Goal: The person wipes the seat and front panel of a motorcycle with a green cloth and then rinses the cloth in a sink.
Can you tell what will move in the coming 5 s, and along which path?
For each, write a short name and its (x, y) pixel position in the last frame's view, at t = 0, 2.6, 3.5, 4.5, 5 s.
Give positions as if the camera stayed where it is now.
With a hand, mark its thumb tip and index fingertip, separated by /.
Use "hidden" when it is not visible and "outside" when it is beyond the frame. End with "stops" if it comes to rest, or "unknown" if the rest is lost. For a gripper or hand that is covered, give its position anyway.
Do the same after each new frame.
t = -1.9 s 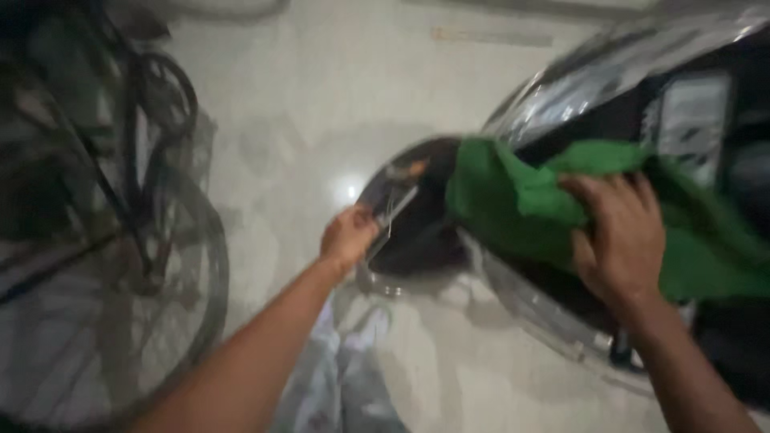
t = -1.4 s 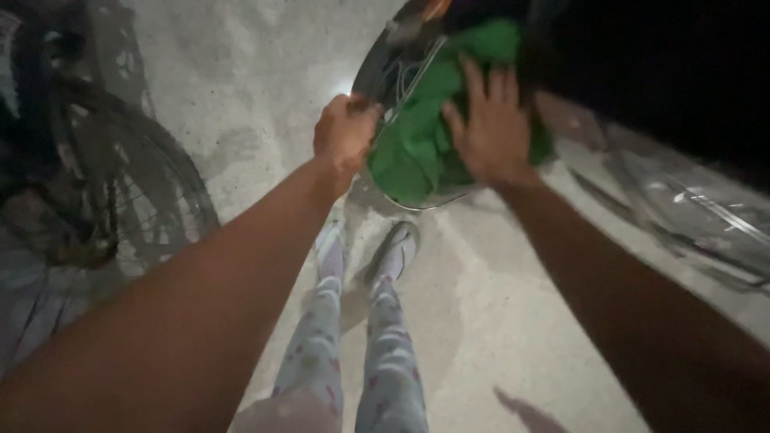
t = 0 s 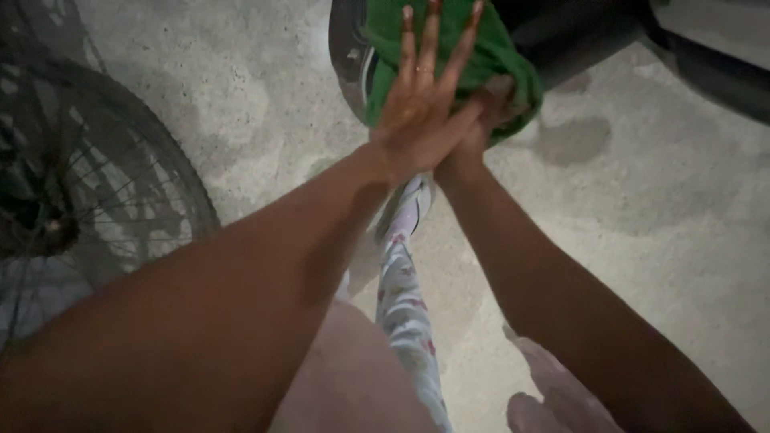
green cloth: (455, 58) (398, 53) (471, 49) (602, 39) (538, 69)
right hand: (487, 88)/(455, 60) (382, 80)/(417, 6) (463, 68)/(530, 20) (655, 9)/(656, 18) (642, 11)/(643, 15)

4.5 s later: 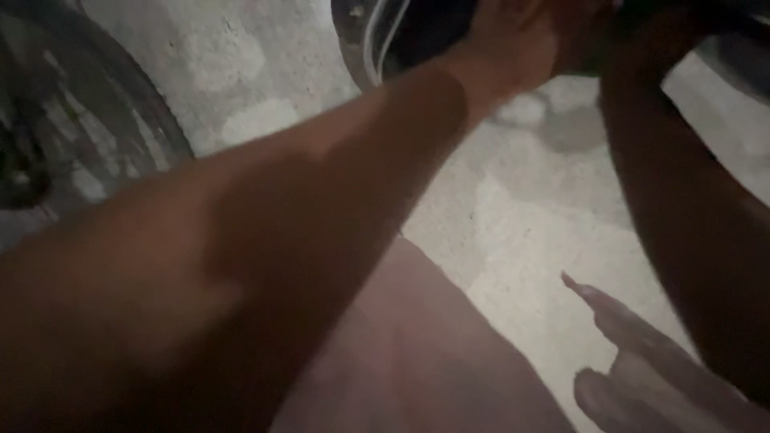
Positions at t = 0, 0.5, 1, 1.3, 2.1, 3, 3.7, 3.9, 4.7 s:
green cloth: (626, 18) (553, 46) (511, 43) (486, 32) hidden hidden outside outside hidden
right hand: outside outside (566, 9)/(577, 4) (490, 36)/(438, 27) unknown

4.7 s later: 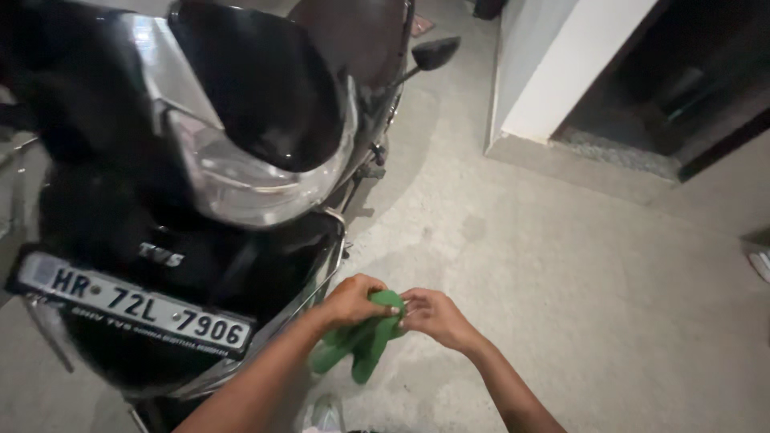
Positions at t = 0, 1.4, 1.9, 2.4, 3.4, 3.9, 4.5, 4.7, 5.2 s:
green cloth: (363, 337) (717, 298) outside outside outside outside outside outside outside
left hand: (392, 312)/(386, 304) (760, 286)/(745, 288) outside outside outside outside outside outside outside
right hand: (402, 324)/(396, 304) outside/(750, 336) outside outside outside outside outside outside outside

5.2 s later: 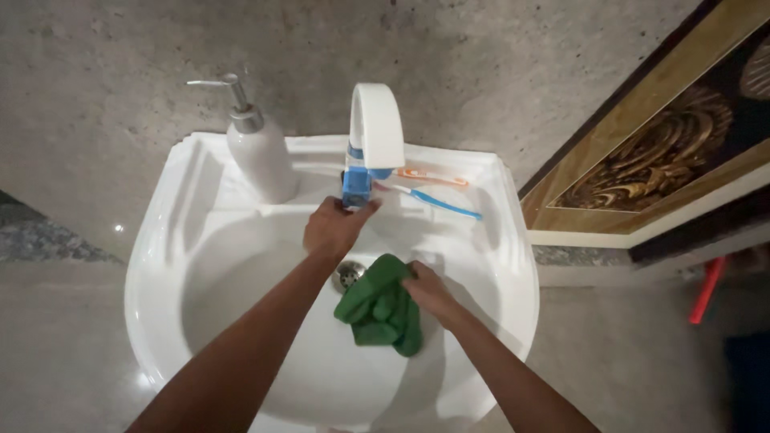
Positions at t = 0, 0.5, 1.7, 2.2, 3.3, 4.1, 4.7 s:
green cloth: (381, 306) (381, 291) (356, 220) (370, 232) (349, 269) (325, 293) (325, 293)
blue tap handle: (356, 186) (354, 186) (335, 191) (335, 191) (335, 191) (335, 191) (324, 193)
left hand: (370, 205)/(342, 213) (361, 174)/(335, 193) (355, 194)/(369, 194) (363, 213)/(361, 202) (353, 231)/(342, 227) (353, 212)/(380, 213) (320, 205)/(308, 211)
right hand: (404, 283)/(402, 276) (408, 262)/(405, 253) (338, 230)/(370, 184) (385, 189)/(363, 183) (371, 230)/(369, 242) (341, 217)/(346, 223) (341, 200)/(345, 175)

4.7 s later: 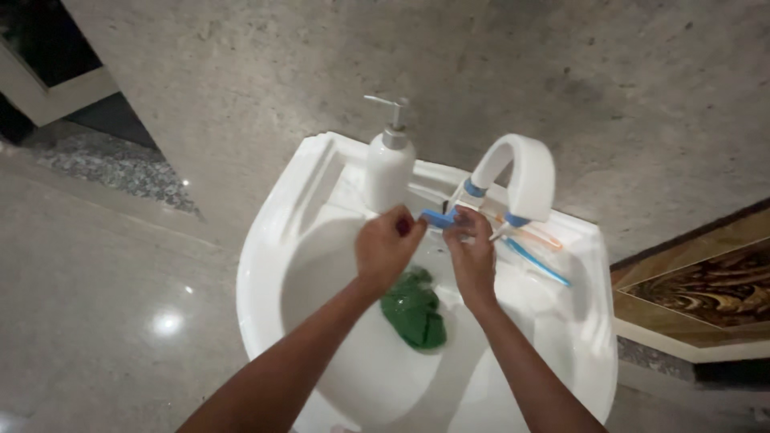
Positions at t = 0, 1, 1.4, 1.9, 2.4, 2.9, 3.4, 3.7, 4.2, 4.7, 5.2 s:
white soap bottle: (389, 173) (403, 247) (422, 340) (415, 330) (445, 326) (439, 335) (467, 335) (458, 331) stops
silver dispenser pump with tube: (397, 124) (388, 176) (427, 267) (429, 251) (443, 266) (402, 242) (347, 205) (345, 216) (348, 222) (346, 227) (348, 233)
left hand: (428, 228)/(412, 229) (416, 244)/(397, 208) (440, 278)/(445, 269) (450, 273)/(453, 266) (447, 284)/(446, 266) (417, 245)/(408, 249) (369, 205)/(358, 208) (369, 216)/(358, 219) (371, 225)/(359, 227) (369, 229)/(356, 229) (372, 233)/(358, 236)
right hand: (448, 229)/(458, 207) (429, 256)/(451, 214) (402, 357)/(439, 300) (392, 342)/(432, 298) (418, 340)/(461, 296) (425, 361)/(464, 304) (463, 368)/(485, 308) (462, 363)/(473, 304) (459, 362)/(462, 303) (464, 362)/(462, 304) (470, 356)/(458, 299)

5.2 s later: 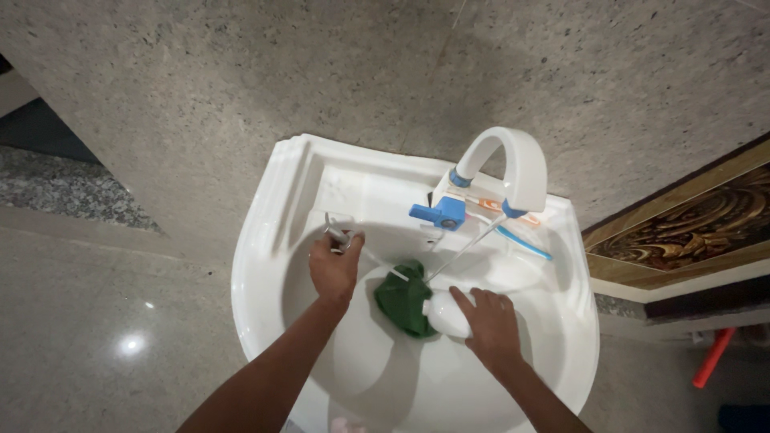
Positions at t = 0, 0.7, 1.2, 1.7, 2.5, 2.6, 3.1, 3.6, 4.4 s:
white soap bottle: (450, 314) (456, 311) (460, 301) (446, 290) (449, 285) (447, 285) (447, 281) (446, 283) (469, 330)
silver dispenser pump with tube: (338, 238) (341, 242) (338, 242) (334, 243) (344, 241) (343, 241) (340, 242) (360, 236) (373, 264)
left hand: (361, 235)/(346, 238) (363, 239)/(347, 242) (358, 240)/(343, 242) (357, 243)/(341, 243) (364, 244)/(348, 247) (365, 244)/(349, 248) (362, 246)/(346, 249) (372, 245)/(364, 254) (389, 271)/(378, 277)
right hand: (468, 338)/(451, 286) (472, 309)/(445, 285) (470, 332)/(467, 277) (427, 306)/(464, 267) (425, 296)/(468, 263) (424, 296)/(466, 260) (424, 293)/(466, 260) (426, 296)/(470, 260) (452, 343)/(477, 292)

